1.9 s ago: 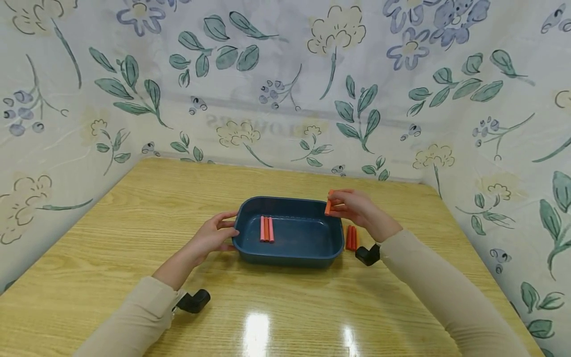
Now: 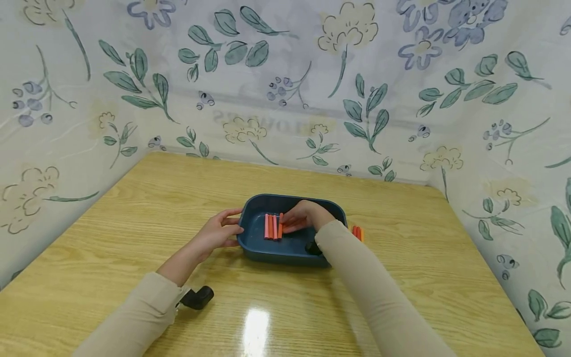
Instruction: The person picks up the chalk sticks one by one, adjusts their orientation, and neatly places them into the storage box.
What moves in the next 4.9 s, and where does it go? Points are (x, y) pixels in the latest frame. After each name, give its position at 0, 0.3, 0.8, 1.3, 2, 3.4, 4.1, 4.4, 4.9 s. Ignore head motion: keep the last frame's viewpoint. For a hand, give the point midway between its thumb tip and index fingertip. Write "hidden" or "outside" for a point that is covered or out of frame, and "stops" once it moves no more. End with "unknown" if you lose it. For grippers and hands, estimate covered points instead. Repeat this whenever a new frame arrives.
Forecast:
yellow-orange chalk stick: (362, 234) (362, 234) (362, 234) (362, 234) (362, 234) (362, 234) (368, 237) (371, 228) (360, 212)
right hand: (266, 220) (268, 220) (265, 204) (271, 200) (305, 212) (347, 237) (352, 230) (356, 220) (345, 206)

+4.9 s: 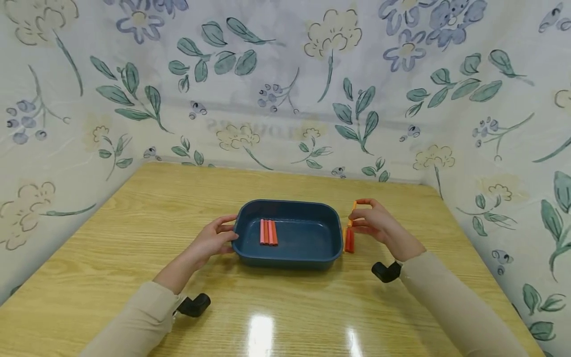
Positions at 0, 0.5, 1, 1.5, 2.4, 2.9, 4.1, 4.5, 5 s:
yellow-orange chalk stick: (352, 213) (330, 203) (307, 198) (285, 209) (280, 230) stops
right hand: (338, 208) (316, 198) (291, 196) (270, 211) (265, 231) (268, 220) (316, 211) (333, 217) (339, 232)

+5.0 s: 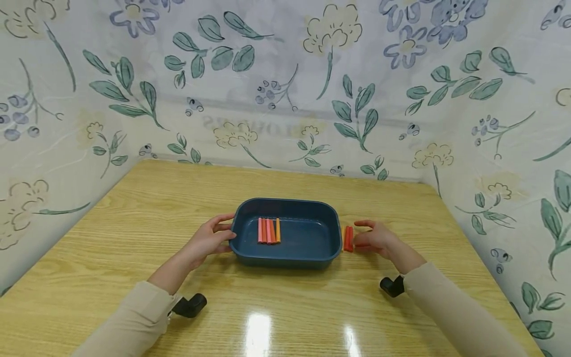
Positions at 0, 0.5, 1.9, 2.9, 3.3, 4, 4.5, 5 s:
red chalk stick: (351, 239) (351, 239) (336, 207) (297, 210) (288, 217) (284, 228) stops
right hand: (338, 231) (336, 234) (321, 199) (282, 204) (273, 212) (270, 225) (271, 217) (278, 205)

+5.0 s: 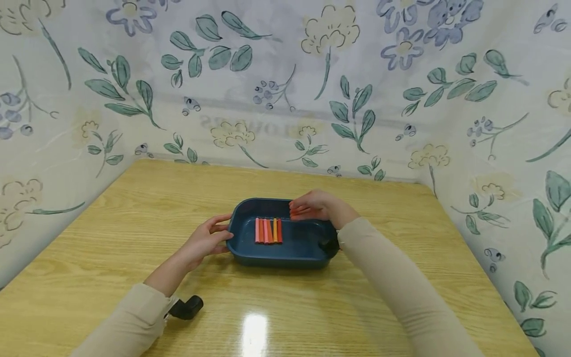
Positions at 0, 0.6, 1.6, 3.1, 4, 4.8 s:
red chalk stick: (344, 238) (344, 238) (344, 238) (345, 212) (313, 200) (286, 218)
right hand: (275, 205) (298, 206) (331, 226) (331, 203) (298, 194) (270, 214)

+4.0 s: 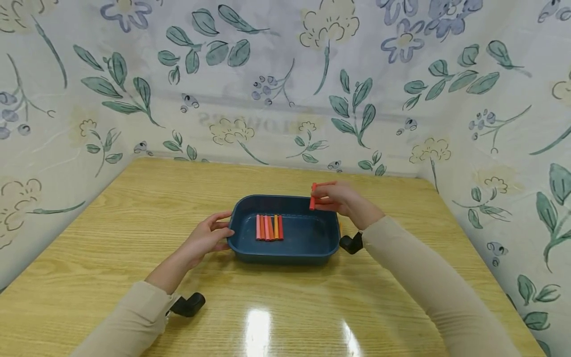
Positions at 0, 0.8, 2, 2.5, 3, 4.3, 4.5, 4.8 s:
red chalk stick: (313, 196) (286, 215) (285, 227) stops
yellow-orange chalk stick: (341, 229) (341, 229) (341, 229) (341, 229) (341, 229) (347, 209) (339, 204) (322, 199)
right hand: (298, 191) (271, 211) (289, 197) (312, 196) (327, 218) (330, 201) (322, 197) (305, 191)

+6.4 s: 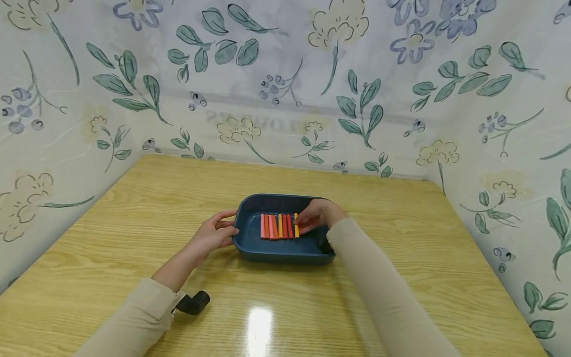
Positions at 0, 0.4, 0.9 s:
right hand: (281, 221) (283, 217) (287, 198)

